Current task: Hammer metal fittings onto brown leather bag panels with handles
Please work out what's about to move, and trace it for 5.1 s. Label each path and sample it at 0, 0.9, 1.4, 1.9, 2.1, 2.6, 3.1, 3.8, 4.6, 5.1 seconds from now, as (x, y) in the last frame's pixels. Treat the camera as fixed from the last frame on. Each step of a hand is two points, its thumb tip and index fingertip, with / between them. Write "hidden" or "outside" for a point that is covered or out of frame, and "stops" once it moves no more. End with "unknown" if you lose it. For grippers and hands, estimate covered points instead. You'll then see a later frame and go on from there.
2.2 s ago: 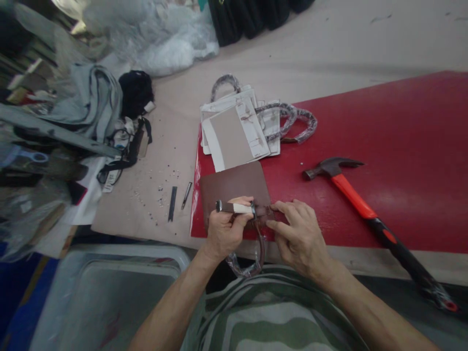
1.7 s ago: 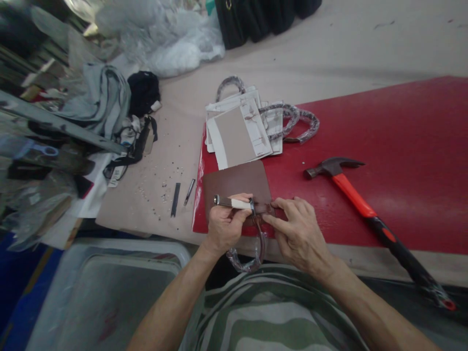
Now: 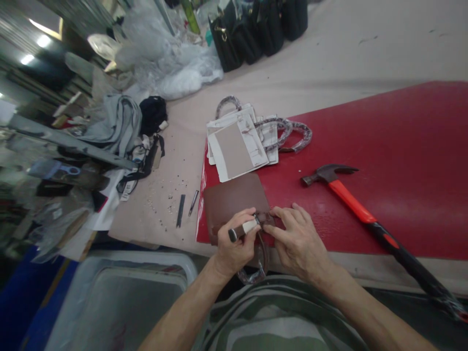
claw hammer with orange and black handle: (364, 216) (364, 216) (364, 216) (364, 216) (364, 216) (364, 216) (366, 218) (366, 250) (360, 237) (363, 241)
silver flat punch with cross guard: (245, 228) (243, 230) (248, 222) (245, 222) (249, 219) (252, 216) (257, 214) (264, 249) (261, 245) (249, 224)
left hand: (255, 225)/(257, 221) (254, 224)/(256, 222) (256, 220)/(261, 218) (255, 221)/(258, 218) (257, 221)/(261, 218) (258, 221)/(262, 217) (259, 221)/(264, 218) (260, 237)/(269, 231) (260, 234)/(265, 223) (256, 220)/(260, 216)
right hand: (277, 233)/(263, 228) (277, 233)/(262, 227) (277, 233)/(264, 228) (278, 233)/(263, 227) (277, 232)/(264, 228) (282, 231)/(268, 227) (365, 219)/(370, 218) (341, 236)/(356, 245) (343, 230)/(354, 248) unknown

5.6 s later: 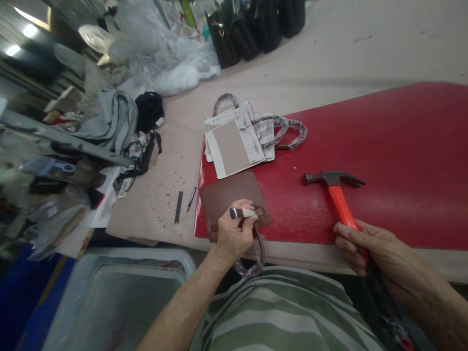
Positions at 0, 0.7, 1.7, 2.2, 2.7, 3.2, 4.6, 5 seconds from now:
claw hammer with orange and black handle: (355, 236) (354, 234) (344, 246) (356, 201) stops
silver flat punch with cross guard: (243, 213) (250, 210) (257, 210) (256, 207) (210, 192) (171, 197) (168, 205) (168, 205)
left hand: (252, 214)/(255, 212) (255, 214)/(259, 213) (256, 215)/(261, 214) (256, 215)/(259, 214) (225, 196)/(229, 193) (169, 205)/(171, 208) (209, 239)/(221, 234) (217, 237)/(223, 227)
right hand: (332, 223)/(348, 238) (334, 220)/(339, 232) (330, 266)/(367, 270) (340, 200)/(344, 199) (265, 223)/(264, 220) (265, 221)/(264, 213) (263, 226)/(251, 226) (256, 235)/(252, 222)

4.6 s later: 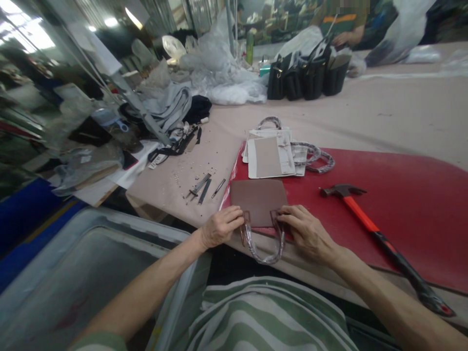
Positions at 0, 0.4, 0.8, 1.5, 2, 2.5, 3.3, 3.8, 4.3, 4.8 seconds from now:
claw hammer with orange and black handle: (373, 229) (373, 229) (373, 229) (373, 229) (373, 229) (373, 229) (373, 229) (373, 229) (381, 223) (397, 211)
black flat punch: (205, 190) (205, 190) (205, 190) (209, 186) (216, 191) (250, 208) (253, 208) (257, 205) (261, 207) (261, 206)
left hand: (235, 223)/(247, 221) (241, 224)/(250, 216) (243, 222)/(251, 214) (204, 192)/(203, 193) (222, 191)/(217, 189) (254, 211)/(255, 205) (255, 211)/(260, 207) (259, 209)/(263, 206) stops
right hand: (287, 224)/(276, 223) (281, 229)/(279, 218) (270, 224)/(272, 208) (269, 229)/(269, 208) (268, 229)/(269, 209) (268, 230)/(269, 208) (269, 229)/(269, 209) (330, 216)/(335, 206) unknown

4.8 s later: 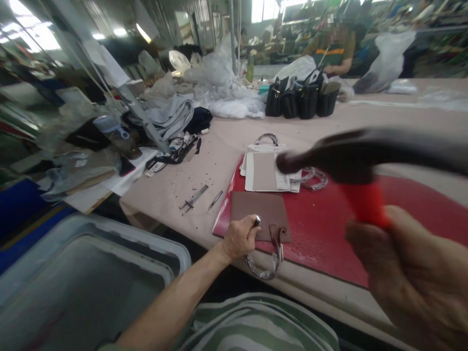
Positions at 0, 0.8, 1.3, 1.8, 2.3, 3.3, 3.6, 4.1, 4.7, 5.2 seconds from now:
claw hammer with orange and black handle: (380, 239) (355, 249) (355, 249) (355, 249) (355, 249) (354, 256) (352, 256) (374, 233) (336, 240) (339, 246)
black flat punch: (257, 222) (254, 224) (245, 220) (252, 223) (256, 222) (262, 221) (264, 220) (263, 220) (263, 220) (230, 198)
left hand: (256, 228)/(260, 224) (256, 228)/(258, 227) (249, 223)/(252, 221) (255, 226)/(259, 224) (259, 225)/(262, 224) (262, 226)/(265, 224) (263, 226)/(266, 224) (262, 226)/(266, 224) (262, 226)/(266, 223) (236, 199)/(236, 199)
right hand: (329, 233)/(335, 247) (293, 235)/(294, 220) (270, 239)/(269, 221) (270, 239)/(269, 221) (270, 239)/(270, 221) (347, 251)/(357, 259) (338, 243)/(342, 251) (342, 230)/(347, 243) (331, 234)/(333, 242) (266, 240)/(266, 221)

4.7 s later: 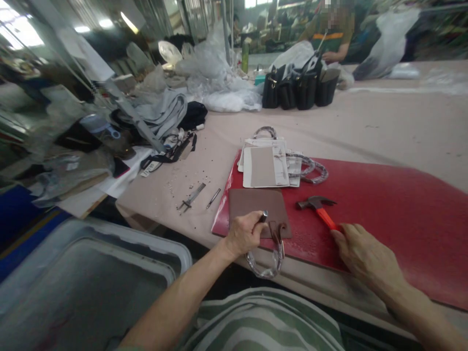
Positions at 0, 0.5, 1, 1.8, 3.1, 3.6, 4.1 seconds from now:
black flat punch: (263, 216) (231, 195) (209, 191) (203, 200) stops
thin round metal punch: (214, 198) (214, 198) (214, 198) (226, 203) hidden hidden hidden
left hand: (262, 223)/(266, 220) (234, 196)/(234, 196) (205, 197)/(207, 198) (220, 195)/(221, 195) (256, 279)/(271, 271) (272, 297)/(269, 297) (275, 301)/(272, 300)
right hand: (333, 228)/(335, 236) (267, 237)/(266, 217) (268, 234)/(267, 216) (267, 235)/(266, 215) (262, 238)/(265, 217) (264, 238)/(266, 217) (266, 236)/(267, 218)

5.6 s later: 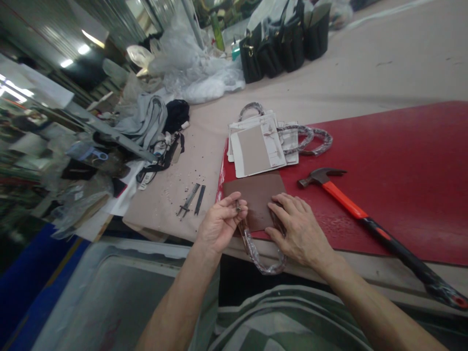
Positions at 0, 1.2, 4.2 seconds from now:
thin round metal punch: (238, 207) (238, 201) (268, 217)
left hand: (239, 210)/(239, 196) (246, 200)/(245, 198) (262, 213)/(264, 215)

